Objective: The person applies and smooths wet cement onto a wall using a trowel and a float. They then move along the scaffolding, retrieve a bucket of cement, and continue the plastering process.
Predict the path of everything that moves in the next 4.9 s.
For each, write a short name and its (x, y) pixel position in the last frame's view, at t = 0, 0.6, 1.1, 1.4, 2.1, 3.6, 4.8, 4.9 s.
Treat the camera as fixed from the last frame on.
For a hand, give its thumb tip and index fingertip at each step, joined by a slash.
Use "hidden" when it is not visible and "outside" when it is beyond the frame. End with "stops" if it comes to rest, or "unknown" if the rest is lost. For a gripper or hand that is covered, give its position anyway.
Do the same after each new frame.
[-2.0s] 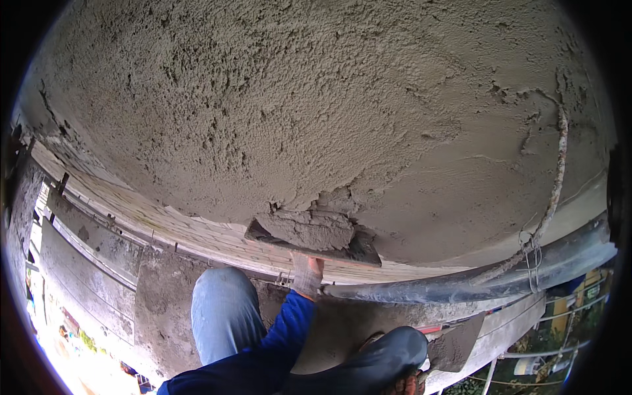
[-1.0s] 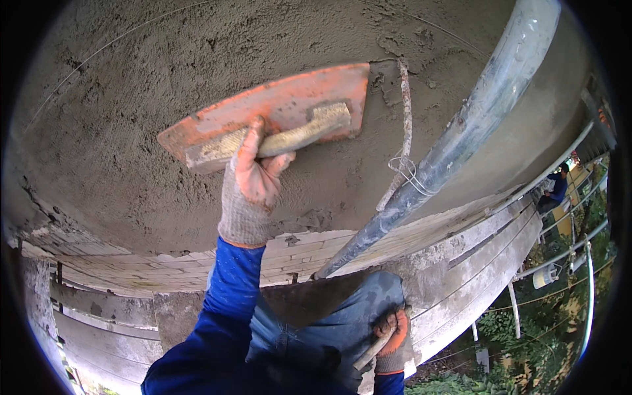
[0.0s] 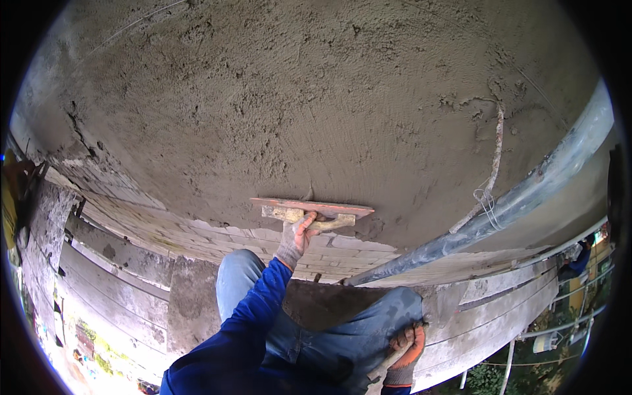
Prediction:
orange plastering float with wooden handle: (312, 210) (307, 85) (354, 235) (398, 225) (357, 74) (271, 277) (327, 294) (325, 293)
pointed steel trowel: (434, 311) (434, 314) (442, 314) (444, 323) (439, 315) (305, 300) (325, 229) (328, 230)
left hand: (310, 221)/(314, 214) (262, 111)/(280, 95) (346, 244)/(352, 237) (395, 237)/(399, 230) (337, 100)/(353, 91) (270, 277)/(279, 272) (309, 282)/(318, 278) (306, 280)/(316, 275)
right hand: (422, 328)/(418, 329) (419, 324)/(415, 327) (423, 334)/(419, 335) (424, 346)/(420, 348) (420, 330)/(416, 335) (339, 316)/(341, 306) (350, 266)/(351, 261) (343, 252)/(347, 247)

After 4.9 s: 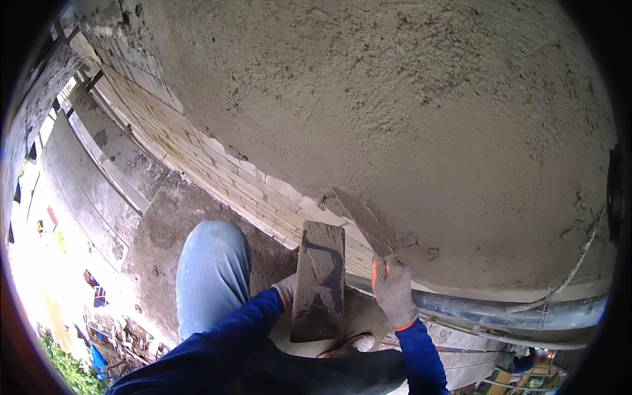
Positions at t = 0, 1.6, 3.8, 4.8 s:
orange plastering float with wooden handle: (319, 281) (327, 335) hidden hidden
left hand: (306, 259)/(318, 258) (338, 328)/(337, 327) (515, 314)/(513, 315) (517, 350)/(517, 348)
right hand: (374, 261)/(380, 256) (408, 340)/(409, 335) unknown

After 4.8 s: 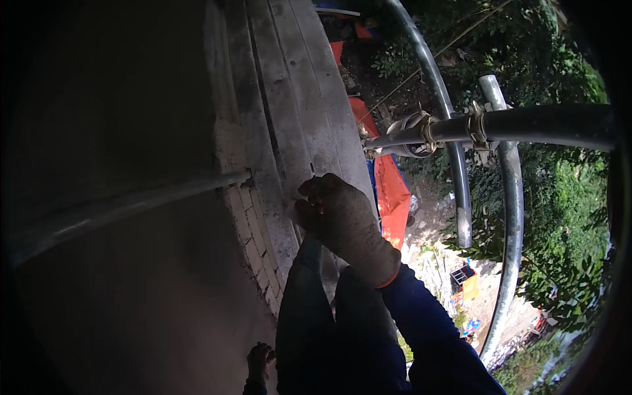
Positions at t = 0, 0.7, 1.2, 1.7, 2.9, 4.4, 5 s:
long hoisting rope: (444, 49) (444, 49) (444, 49) (444, 49) (444, 49) (468, 32) (468, 17)
left hand: (270, 351)/(267, 347) (229, 159)/(229, 161) outside outside outside outside outside
right hand: (305, 201)/(307, 190) outside (408, 10)/(407, 21) (406, 8)/(405, 16) (463, 24)/(480, 46) (448, 17)/(440, 17) (450, 12)/(445, 17)

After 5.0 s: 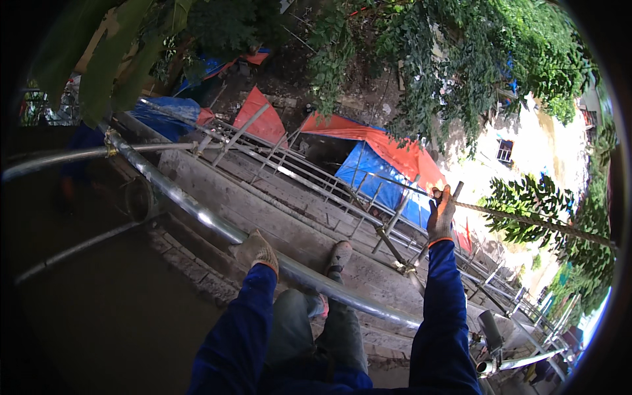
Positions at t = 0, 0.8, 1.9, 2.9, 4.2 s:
long hoisting rope: (479, 208) (478, 187) (524, 197) stops
left hand: (255, 239)/(242, 244) (260, 254)/(246, 244) (268, 246)/(260, 239) (252, 254)/(262, 244) (243, 231)/(242, 222)
right hand: (448, 187)/(440, 190) (457, 181)/(456, 181) (420, 300)/(419, 305) (424, 302)/(423, 308) (422, 302)/(421, 300)

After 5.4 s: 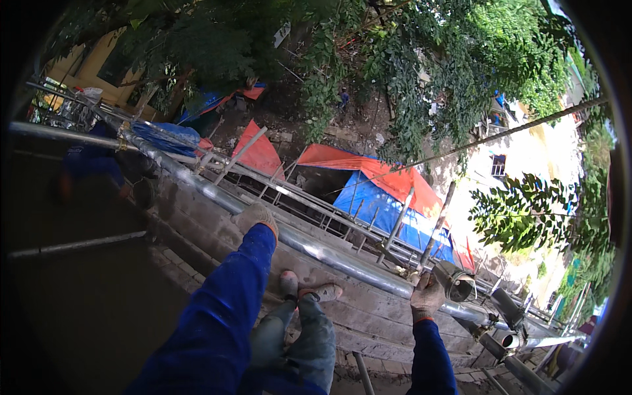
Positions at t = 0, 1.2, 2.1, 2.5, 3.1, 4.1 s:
left hand: (263, 227)/(257, 221) (250, 209)/(238, 218) (246, 220)/(237, 229) (250, 213)/(241, 223) (257, 204)/(246, 214) (257, 204)/(246, 214)
right hand: (427, 273)/(425, 282) (426, 276)/(435, 272) (408, 268)/(410, 262) (421, 270)/(423, 267) (422, 267)/(421, 268) (424, 277)/(423, 276)

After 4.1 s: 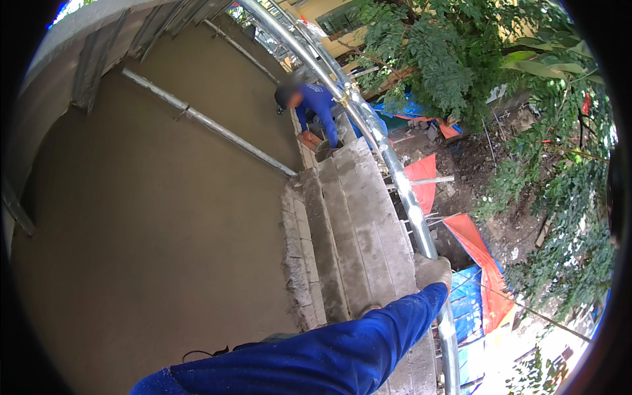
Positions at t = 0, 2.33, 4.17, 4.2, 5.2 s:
left hand: (439, 260)/(422, 258) (402, 278)/(407, 270) (406, 253)/(406, 248) (407, 257)/(407, 252) (414, 282)/(420, 271)

